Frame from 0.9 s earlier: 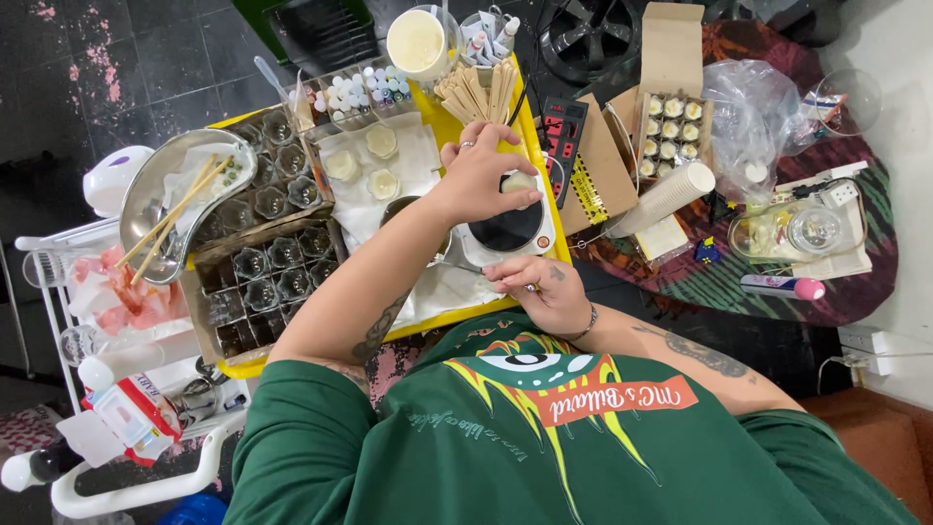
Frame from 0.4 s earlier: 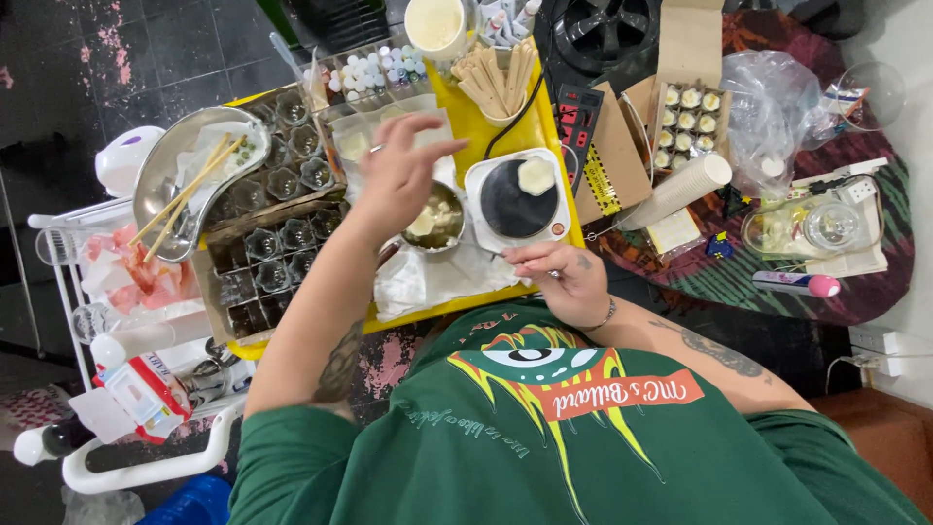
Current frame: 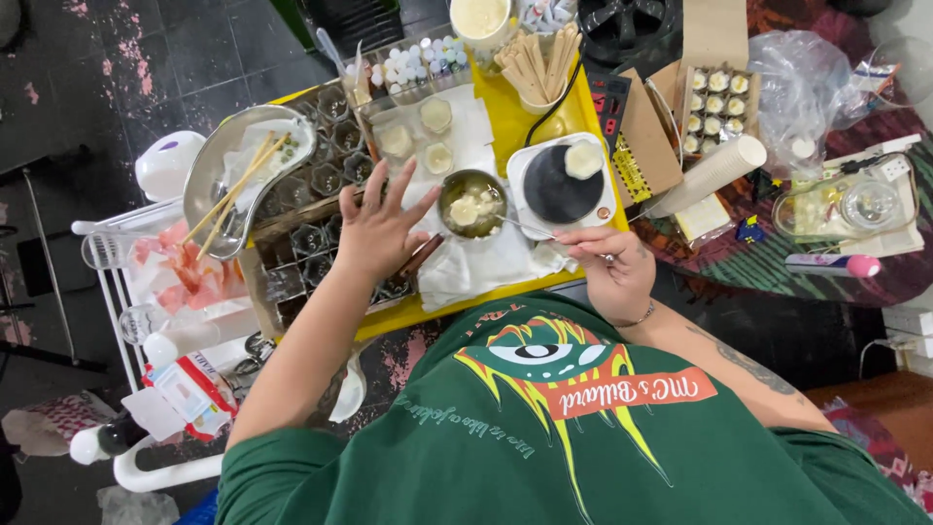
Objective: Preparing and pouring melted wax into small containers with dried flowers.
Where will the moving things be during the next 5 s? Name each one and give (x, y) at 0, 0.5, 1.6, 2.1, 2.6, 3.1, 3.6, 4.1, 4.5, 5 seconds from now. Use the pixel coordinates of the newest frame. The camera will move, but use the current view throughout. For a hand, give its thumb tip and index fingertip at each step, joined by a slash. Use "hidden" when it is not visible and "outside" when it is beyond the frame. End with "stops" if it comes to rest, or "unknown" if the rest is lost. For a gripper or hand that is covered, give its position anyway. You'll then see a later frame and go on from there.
hexagonal glass jar of wax: (437, 157) (437, 157) (437, 157) (437, 157) (451, 150) (547, 171) stops
metal spoon: (531, 227) (526, 228) (525, 226) (539, 231) (536, 239) stops
left hand: (429, 235)/(434, 192) (438, 230)/(446, 193) (411, 212)/(432, 179) (444, 183)/(431, 148) (448, 182)/(433, 144) (531, 199)/(536, 164) (509, 177)/(517, 125) (456, 138)/(428, 99) (455, 134)/(420, 109) (454, 150)/(433, 114)
right hand: (574, 250)/(588, 249) (571, 252)/(585, 251) (569, 255)/(583, 255) (582, 260)/(595, 259) (577, 265)/(591, 265) (566, 278)/(576, 278) (574, 260)/(586, 261) (586, 256)/(600, 256) (588, 261)/(600, 261) (581, 261)/(593, 261)

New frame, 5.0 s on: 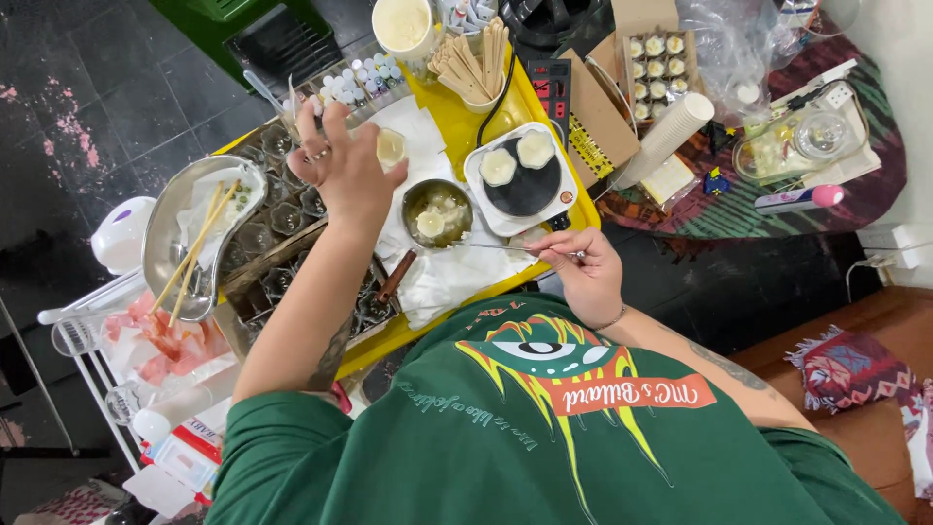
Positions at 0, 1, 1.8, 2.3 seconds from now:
hexagonal glass jar of wax: (388, 146) (544, 183) stops
left hand: (404, 172)/(374, 142) (522, 199)/(549, 161) (365, 189)/(340, 164) (373, 186)/(338, 174)

